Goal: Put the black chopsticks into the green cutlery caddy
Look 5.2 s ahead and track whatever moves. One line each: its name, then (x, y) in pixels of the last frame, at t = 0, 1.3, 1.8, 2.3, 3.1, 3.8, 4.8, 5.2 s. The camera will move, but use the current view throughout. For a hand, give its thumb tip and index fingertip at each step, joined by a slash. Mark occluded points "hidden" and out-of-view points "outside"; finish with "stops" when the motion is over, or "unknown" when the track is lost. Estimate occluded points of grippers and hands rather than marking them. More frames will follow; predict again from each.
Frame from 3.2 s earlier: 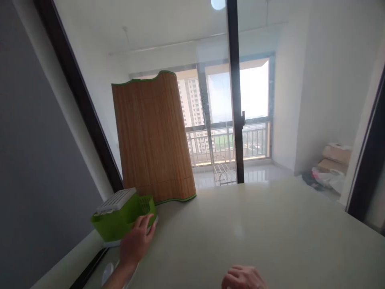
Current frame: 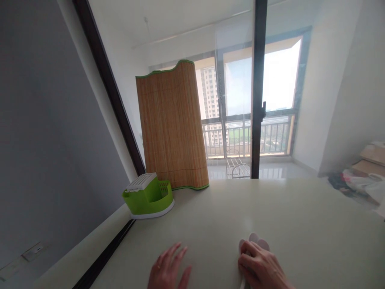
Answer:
green cutlery caddy: (149, 198) (149, 198) (149, 198) (149, 198) (180, 207) (245, 199) stops
pair of black chopsticks: (107, 254) (125, 249) (181, 266) (242, 263) (242, 258) (242, 258) (238, 268) (223, 264)
left hand: (175, 261)/(175, 244) (121, 268)/(120, 259) outside/(184, 272) (235, 279)/(235, 262) (174, 216)/(169, 213) (226, 206)/(223, 199) (237, 259)/(232, 255) (224, 253)/(223, 248)

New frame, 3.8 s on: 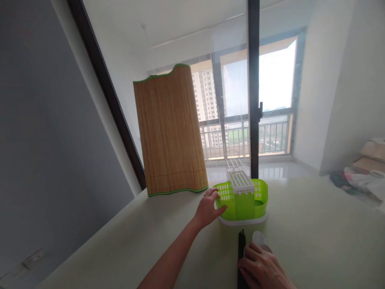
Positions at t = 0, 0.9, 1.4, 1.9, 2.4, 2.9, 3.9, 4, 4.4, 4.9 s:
pair of black chopsticks: (241, 258) (238, 270) (222, 267) (211, 245) (214, 224) (216, 223) (221, 181) (224, 183) stops
left hand: (224, 208)/(221, 201) (236, 262)/(231, 258) (223, 255)/(222, 251) (209, 242)/(215, 244) (214, 220)/(216, 218) (215, 216)/(217, 215) (223, 178)/(223, 177) (225, 180)/(226, 180) (225, 182)/(226, 178) (235, 251)/(238, 253)
right hand: (244, 266)/(242, 273) (245, 268)/(247, 275) (245, 269)/(248, 276) (244, 268)/(247, 274) (244, 265)/(247, 271) (244, 265)/(247, 270) (236, 262)/(244, 266) (236, 261)/(243, 265) (236, 262)/(242, 264) (244, 267)/(244, 270)

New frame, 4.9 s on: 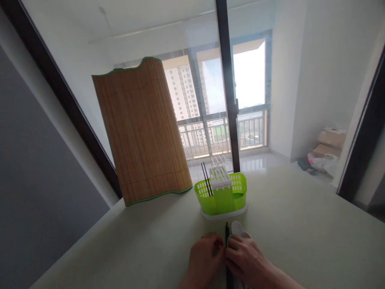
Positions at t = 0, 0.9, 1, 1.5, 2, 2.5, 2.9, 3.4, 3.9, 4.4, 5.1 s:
pair of black chopsticks: (228, 255) (227, 260) (227, 260) (225, 261) (201, 254) (205, 236) (223, 237) (180, 175) (202, 180) (206, 181) (207, 180)
left hand: (220, 245)/(223, 246) (224, 253)/(221, 251) (224, 253)/(221, 250) (224, 254)/(221, 248) (199, 241)/(205, 241) (210, 225)/(215, 221) (225, 241)/(229, 240) (182, 176)/(182, 173) (203, 180)/(204, 180) (206, 182)/(205, 176) (219, 240)/(220, 242)
right hand: (228, 259)/(229, 261) (231, 254)/(235, 259) (232, 252)/(236, 256) (233, 252)/(235, 255) (232, 249)/(235, 255) (225, 266)/(220, 246) (225, 260)/(226, 263) (229, 258)/(222, 257) (230, 260)/(227, 260) (229, 260)/(230, 262) (230, 261)/(233, 266)

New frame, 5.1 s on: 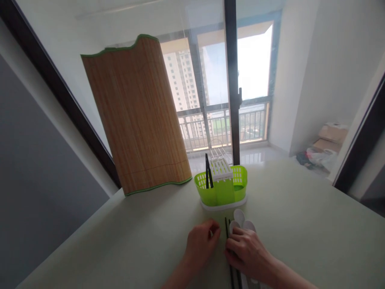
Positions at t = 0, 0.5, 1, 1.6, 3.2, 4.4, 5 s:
pair of black chopsticks: (232, 254) (231, 256) (226, 256) (195, 241) (219, 233) (205, 171) (205, 172)
left hand: (218, 230)/(220, 232) (226, 248)/(224, 241) (227, 248)/(223, 241) (213, 226)/(214, 230) (221, 231)/(223, 231) (205, 169)/(203, 165) (234, 227)/(231, 230)
right hand: (228, 250)/(232, 255) (230, 243)/(234, 248) (230, 242)/(233, 249) (230, 245)/(230, 249) (225, 253)/(223, 251) (226, 255)/(227, 257) (225, 254)/(229, 261)

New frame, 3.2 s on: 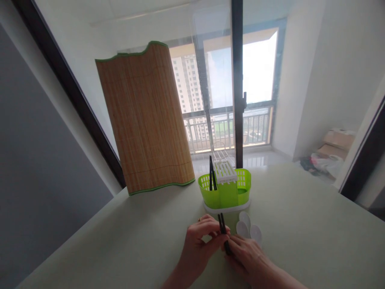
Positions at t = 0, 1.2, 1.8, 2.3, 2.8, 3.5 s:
pair of black chopsticks: (224, 234) (209, 173) stops
white plastic spoon: (242, 237) (242, 237) (242, 237) (235, 232) (215, 235) (193, 192)
left hand: (226, 233)/(227, 233) (209, 170)/(207, 166) (237, 231)/(234, 234) (235, 236)/(234, 234) (207, 243)/(208, 245) (180, 207)/(185, 198)
right hand: (229, 256)/(226, 255) (229, 258)/(230, 261) (228, 258)/(232, 265) (234, 235)/(236, 241) (234, 242)/(236, 249) (233, 246)/(235, 252)

